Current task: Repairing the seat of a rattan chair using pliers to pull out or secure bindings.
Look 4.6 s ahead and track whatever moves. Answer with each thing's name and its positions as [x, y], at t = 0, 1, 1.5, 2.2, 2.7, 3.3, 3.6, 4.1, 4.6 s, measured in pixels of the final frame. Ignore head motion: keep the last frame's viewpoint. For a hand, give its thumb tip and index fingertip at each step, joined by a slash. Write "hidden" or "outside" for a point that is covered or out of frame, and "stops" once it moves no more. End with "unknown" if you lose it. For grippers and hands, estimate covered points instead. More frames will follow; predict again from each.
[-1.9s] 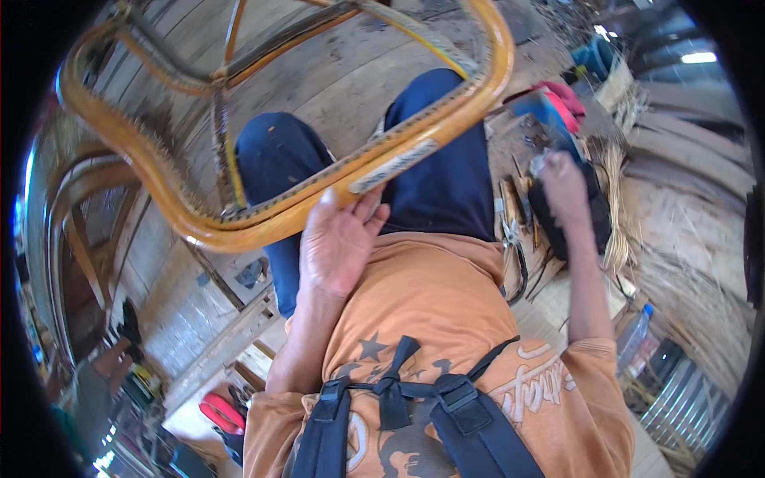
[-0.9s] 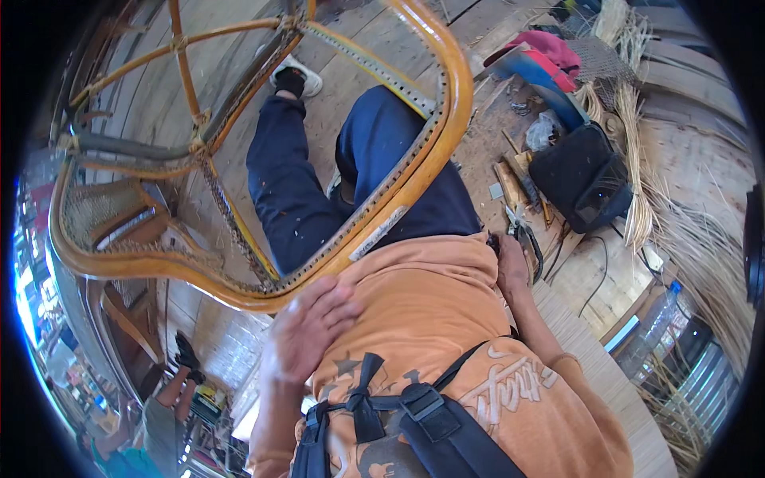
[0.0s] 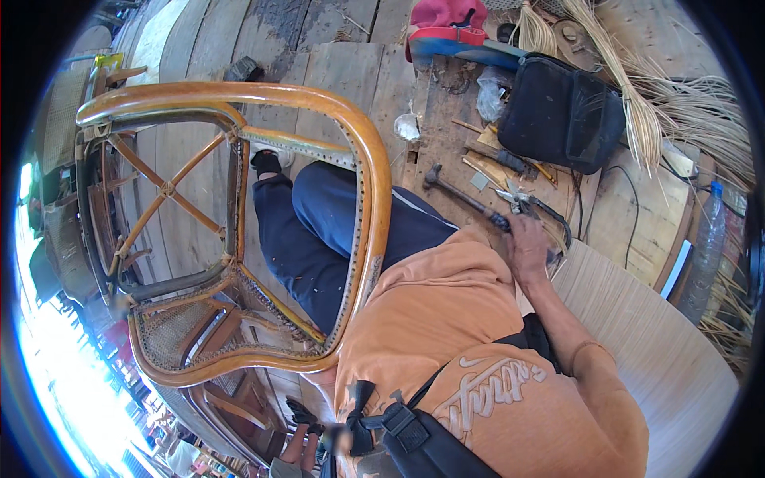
rattan chair frame: [233, 227] [253, 255] [256, 248] [263, 237] [241, 227] [239, 247] [239, 275] [252, 254] [254, 256]
cutting pliers with tan handles: hidden hidden hidden hidden hidden [539, 220] [473, 271] [413, 239] [391, 240]
left hand: [279, 373]/[279, 358] [311, 324]/[324, 296] [303, 299]/[317, 285] [294, 359]/[300, 338] [303, 339]/[309, 333] [331, 313]/[334, 306] [324, 290]/[323, 279] [352, 263]/[356, 257] [350, 264]/[351, 258]
right hand: [503, 239]/[505, 219] [514, 225]/[512, 218] [524, 229]/[522, 217] [536, 209]/[540, 202] [533, 225]/[539, 206] [530, 190]/[525, 191] [461, 291]/[458, 279] [456, 248]/[425, 221] [439, 241]/[400, 216]

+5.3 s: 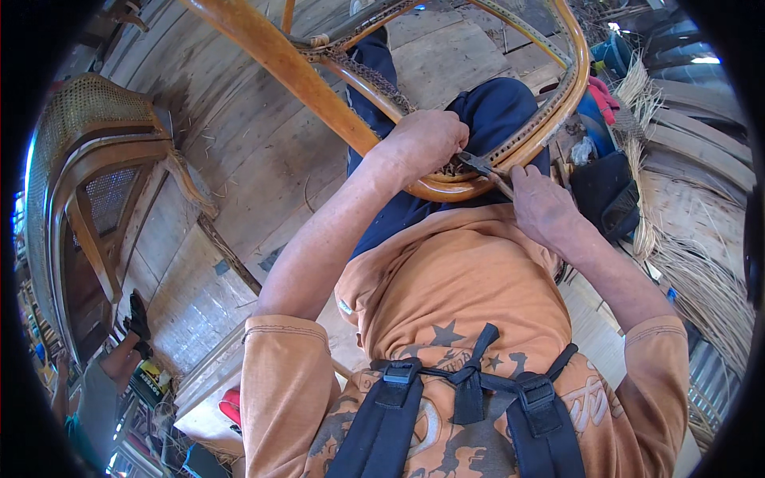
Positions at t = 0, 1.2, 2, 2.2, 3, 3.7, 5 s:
cutting pliers with tan handles: [490, 173] [494, 175] [497, 167] [508, 163] [490, 153] [492, 163] [477, 143]
left hand: [451, 144]/[454, 144] [436, 83]/[439, 79] [436, 143]/[454, 133] [438, 147]/[449, 141] [443, 139]/[448, 142] [448, 137]/[449, 143] [436, 133]/[440, 133]
right hand: [523, 199]/[521, 182] [521, 201]/[515, 185] [540, 187]/[536, 176] [550, 190]/[543, 172] [528, 162]/[517, 140] [523, 183]/[520, 170] [515, 151]/[501, 126]

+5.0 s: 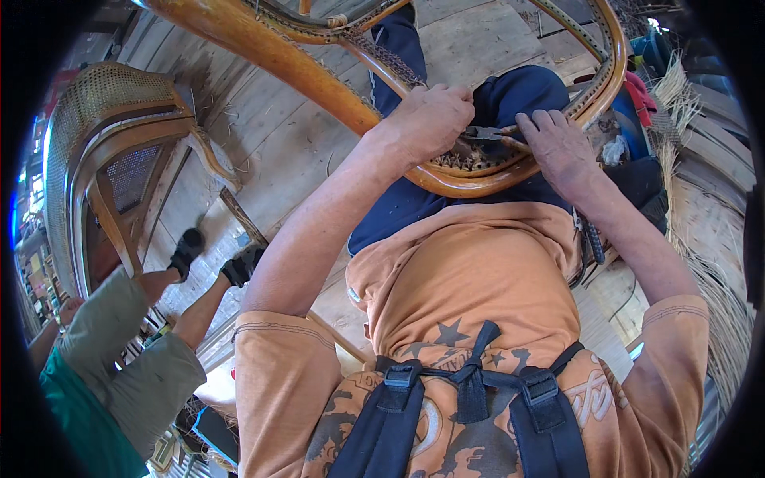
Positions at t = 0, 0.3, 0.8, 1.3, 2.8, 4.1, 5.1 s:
cutting pliers with tan handles: [500, 135] [501, 138] [504, 138] [508, 135] [518, 119] [487, 132] [496, 133]
left hand: [456, 122]/[460, 122] [459, 121]/[464, 122] [458, 121]/[464, 123] [455, 119]/[462, 122] [453, 130]/[461, 119] [436, 119]/[455, 111] [451, 113]/[460, 113]
right hand: [540, 147]/[527, 119] [540, 152]/[534, 134] [542, 156]/[536, 135] [540, 147]/[538, 136] [561, 136]/[552, 124] [528, 151]/[519, 122] [530, 144]/[530, 139]

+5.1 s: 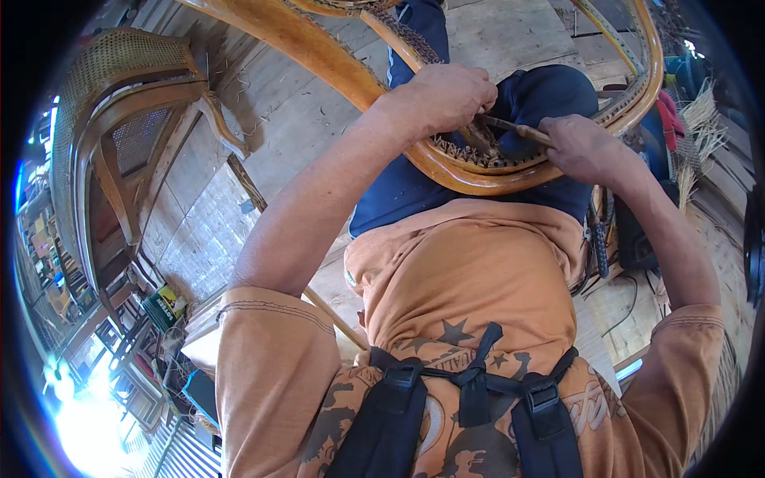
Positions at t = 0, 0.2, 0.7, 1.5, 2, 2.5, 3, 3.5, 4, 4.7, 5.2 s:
rattan chair frame: [397, 42] [393, 40] [390, 13] [383, 10] [382, 22] outside outside [374, 1] [366, 25] [365, 30] [367, 31]
cutting pliers with tan handles: [518, 129] [534, 132] [602, 193] [591, 228] [584, 248] [627, 162] [578, 148] [502, 128] [428, 172] [424, 176] [421, 178]
left hand: [473, 102]/[482, 103] [467, 101]/[478, 102] [478, 155]/[475, 147] [314, 71]/[336, 57] [437, 111]/[439, 75] [299, 72]/[283, 54] [280, 43]/[262, 42] [399, 100]/[351, 76] [377, 110]/[360, 123] [396, 113]/[375, 129] [393, 118]/[375, 125]
right hand: [552, 147]/[552, 140] [578, 146]/[577, 139] [590, 210]/[596, 197] [567, 237]/[572, 231] [595, 236]/[582, 236] [637, 165]/[617, 156] [577, 144]/[565, 139] [498, 125]/[481, 108] [427, 181]/[410, 176] [423, 186]/[410, 182] [402, 182]/[407, 187]

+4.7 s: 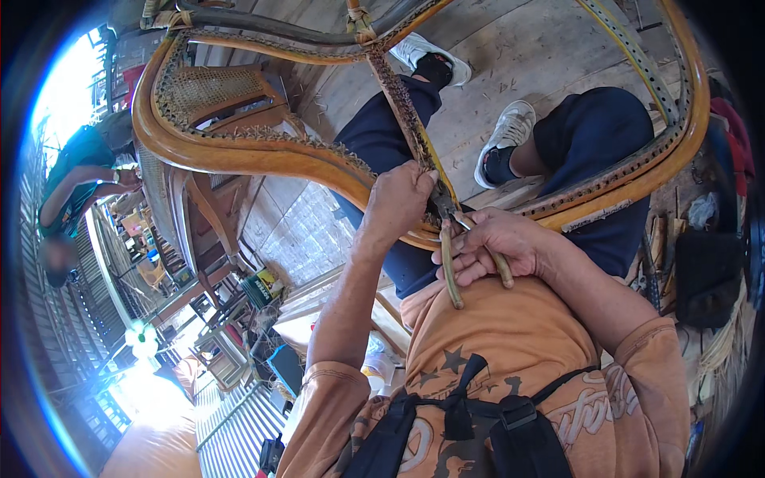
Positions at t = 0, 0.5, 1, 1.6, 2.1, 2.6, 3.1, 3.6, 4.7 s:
rattan chair frame: [394, 86] [397, 86] [391, 82] [399, 102] [412, 101] [419, 93] [425, 100] [427, 107] [418, 101]
cutting pliers with tan handles: [458, 233] [458, 232] [455, 229] [501, 229] [528, 234] [580, 240] [542, 175] [541, 169] [543, 167]
left hand: [435, 172]/[420, 184] [433, 174]/[420, 180] [439, 173]/[429, 175] [440, 161]/[436, 161] [463, 157]/[483, 131] [487, 169]/[495, 167] [487, 167]/[492, 164] [490, 165]/[497, 161] [485, 164]/[493, 149]
right hand: [454, 245]/[446, 238] [441, 236]/[446, 240] [444, 232]/[447, 242] [497, 216]/[497, 239] [542, 225]/[539, 233] [570, 284]/[567, 253] [573, 194]/[567, 170] [574, 181]/[564, 165] [564, 178]/[565, 151]

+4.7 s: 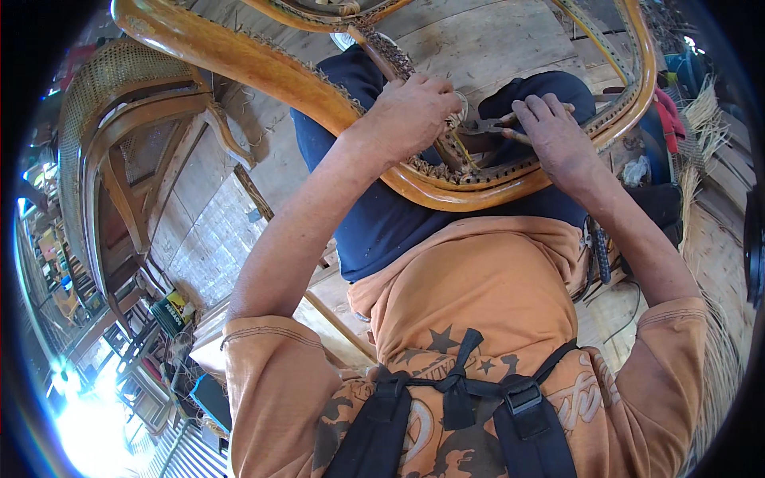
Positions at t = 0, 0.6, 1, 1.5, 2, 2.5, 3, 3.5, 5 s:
cutting pliers with tan handles: [498, 125] [490, 126] [481, 129] [485, 126] [488, 124] [490, 124] [495, 120] [499, 111] [472, 119]
left hand: [444, 121]/[452, 108] [434, 125]/[447, 111] [438, 122]/[445, 117] [438, 120]/[442, 116] [443, 118]/[446, 115] [442, 116]/[448, 113] [442, 111]/[446, 111] [440, 111]/[451, 102] [423, 118]/[432, 112]
right hand: [520, 134]/[520, 111] [518, 132]/[516, 104] [513, 134]/[504, 106] [509, 133]/[499, 114] [522, 131]/[502, 112] [526, 129]/[500, 110] [527, 126]/[513, 121] [543, 113]/[525, 97] [497, 127]/[487, 104]

